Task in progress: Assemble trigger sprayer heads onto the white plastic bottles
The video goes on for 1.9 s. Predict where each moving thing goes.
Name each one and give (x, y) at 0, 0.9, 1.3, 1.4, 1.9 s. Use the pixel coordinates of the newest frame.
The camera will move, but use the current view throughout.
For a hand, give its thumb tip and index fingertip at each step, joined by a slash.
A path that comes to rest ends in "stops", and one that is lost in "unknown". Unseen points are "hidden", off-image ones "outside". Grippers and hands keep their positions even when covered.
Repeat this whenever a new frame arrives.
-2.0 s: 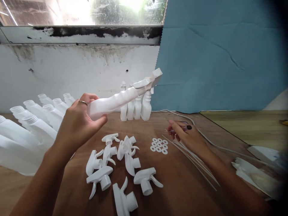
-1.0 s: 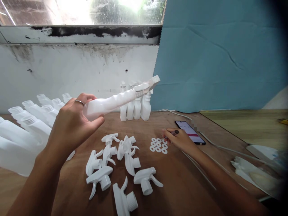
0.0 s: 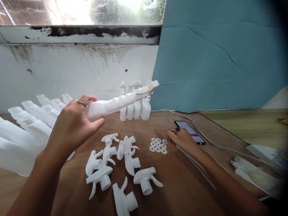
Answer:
white plastic bottle: (108, 107) (109, 108) (109, 108) (110, 108) (125, 123)
white trigger sprayer head: (147, 89) (148, 92) (148, 92) (148, 93) (158, 82)
dark-handled screwdriver: (176, 130) (177, 130) (177, 130) (177, 130) (184, 129)
left hand: (101, 116)/(97, 102) (102, 117)/(98, 104) (102, 117)/(98, 104) (103, 118)/(99, 104) (120, 123)/(118, 113)
right hand: (167, 132)/(168, 140) (167, 131)/(168, 139) (169, 129)/(169, 137) (168, 129)/(169, 137) (169, 121)/(162, 123)

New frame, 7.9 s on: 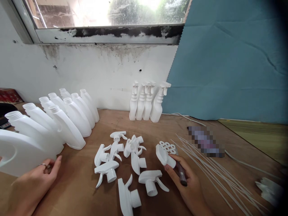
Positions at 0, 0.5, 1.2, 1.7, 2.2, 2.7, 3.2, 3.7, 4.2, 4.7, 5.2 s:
white trigger sprayer head: (164, 157) (164, 156) (163, 156) (163, 156) (156, 159) (138, 158) (138, 157) (140, 162) (142, 164) (140, 161) (139, 158)
dark-handled screwdriver: (181, 172) (181, 171) (181, 172) (180, 171) (174, 177) (189, 185) (155, 174) (178, 192) (183, 186) (180, 192) (168, 193)
white trigger sprayer head: (108, 169) (108, 169) (107, 169) (114, 155) stops
white trigger sprayer head: (101, 155) (101, 155) (101, 155) (115, 137) stops
white trigger sprayer head: (115, 149) (115, 149) (115, 149) (123, 144) (123, 142) stops
white trigger sprayer head: (117, 135) (117, 135) (117, 135) (127, 130) stops
right hand: (167, 164)/(167, 158) (167, 164)/(168, 158) (168, 164)/(168, 158) (167, 164)/(167, 157) (160, 168)/(161, 158) (181, 180)/(175, 170) (167, 190)/(158, 187) (171, 189)/(166, 193) (173, 181)/(174, 191) (173, 188)/(169, 193) (164, 188)/(158, 190)

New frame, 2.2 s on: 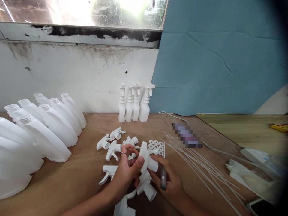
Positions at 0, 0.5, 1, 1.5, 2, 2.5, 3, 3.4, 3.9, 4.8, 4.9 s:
white trigger sprayer head: (146, 159) (129, 161) (129, 160) (132, 165) (133, 167) (131, 164) (130, 161) (133, 167) (129, 166) stops
dark-handled screwdriver: (164, 174) (176, 180) (146, 175) (168, 189) (171, 183) (169, 189) (159, 192) (170, 191) (162, 188) (165, 181) (163, 180)
left hand: (142, 156)/(136, 150) (128, 153)/(131, 152) (131, 155)/(131, 151) (136, 160)/(134, 156) (139, 164)/(136, 160) (135, 158)/(134, 154) (135, 154)/(133, 153) (138, 163)/(136, 159) (133, 156)/(131, 158) (134, 155)/(132, 156) (135, 156)/(132, 156)
right hand: (151, 168)/(150, 157) (169, 176)/(164, 168) (158, 189)/(150, 188) (161, 188)/(157, 193) (162, 180)/(164, 189) (163, 186)/(160, 192) (155, 188)/(149, 192) (162, 187)/(160, 196) (158, 187)/(155, 191) (159, 179)/(157, 186) (159, 178)/(157, 183)

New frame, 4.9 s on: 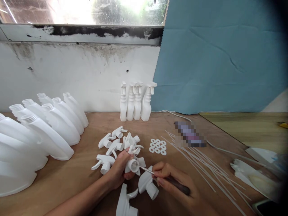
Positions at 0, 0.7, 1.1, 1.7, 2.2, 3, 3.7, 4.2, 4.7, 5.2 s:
white trigger sprayer head: (132, 164) (132, 164) (134, 163) (133, 163) (134, 163) (125, 158) (125, 169) (126, 172) stops
dark-handled screwdriver: (166, 179) (146, 178) (180, 176) (186, 168) (180, 166) (190, 161) (190, 159) (190, 159) (189, 157) (176, 118)
white plastic bottle: (123, 109) (123, 109) (123, 109) (123, 109) (123, 109) (123, 109) (123, 109) (123, 109) (118, 106) (128, 126)
white trigger sprayer head: (123, 87) (123, 87) (123, 87) (123, 87) (123, 87) (123, 87) (123, 87) (123, 87) (117, 84) (157, 89)
left hand: (137, 155)/(135, 155) (137, 153)/(136, 157) (135, 153)/(133, 156) (136, 153)/(133, 156) (135, 153)/(133, 156) (128, 164)/(129, 158) (129, 154)/(130, 154) (126, 110)/(116, 99) (121, 110)/(116, 101) (133, 126)/(127, 117)
right hand: (161, 177)/(159, 182) (151, 186)/(138, 180) (169, 171)/(156, 163) (174, 161)/(164, 160) (166, 159)/(162, 164) (178, 151)/(169, 151) (181, 148)/(170, 147) (180, 148)/(171, 150) (182, 149)/(173, 144) (161, 113)/(159, 110)

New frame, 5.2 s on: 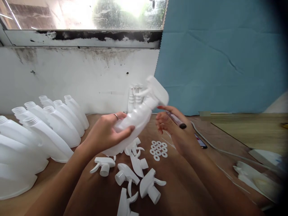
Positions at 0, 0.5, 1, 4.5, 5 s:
white trigger sprayer head: (126, 175) (126, 175) (126, 175) (126, 175) (118, 166)
dark-handled screwdriver: (176, 119) (181, 124) (185, 122) (191, 118) (197, 123)
white plastic bottle: (128, 128) (138, 134) (140, 144) (32, 162) (32, 162)
white trigger sprayer head: (156, 92) (166, 107) (171, 101) (180, 114) (180, 112)
white trigger sprayer head: (126, 206) (126, 206) (126, 206) (126, 206) (111, 189)
white trigger sprayer head: (149, 184) (149, 184) (149, 184) (149, 184) (138, 163)
white trigger sprayer head: (138, 165) (138, 165) (138, 165) (138, 165) (129, 155)
left hand: (133, 127)/(127, 119) (146, 143)/(138, 121) (148, 158)/(145, 123) unknown
right hand: (160, 114)/(159, 112) (159, 113)/(165, 117) (164, 118)/(162, 106) (180, 117)/(182, 118) (181, 118)/(180, 119)

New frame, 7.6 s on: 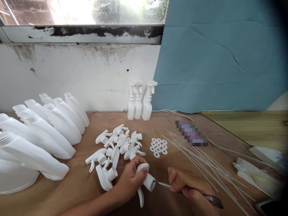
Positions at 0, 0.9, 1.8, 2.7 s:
dark-handled screwdriver: (189, 193) (167, 174) (191, 171) (187, 168)
white trigger sprayer head: (145, 177) (141, 168) (145, 175) (147, 179)
white ring washer: hidden (158, 163) (165, 159) (162, 156)
left hand: (148, 166)/(145, 169) (140, 157)/(140, 160) (146, 164)/(146, 167) (150, 169)/(148, 171)
right hand: (180, 182)/(178, 198) (186, 188)/(167, 179) (184, 160)/(177, 167) (180, 158)/(173, 163)

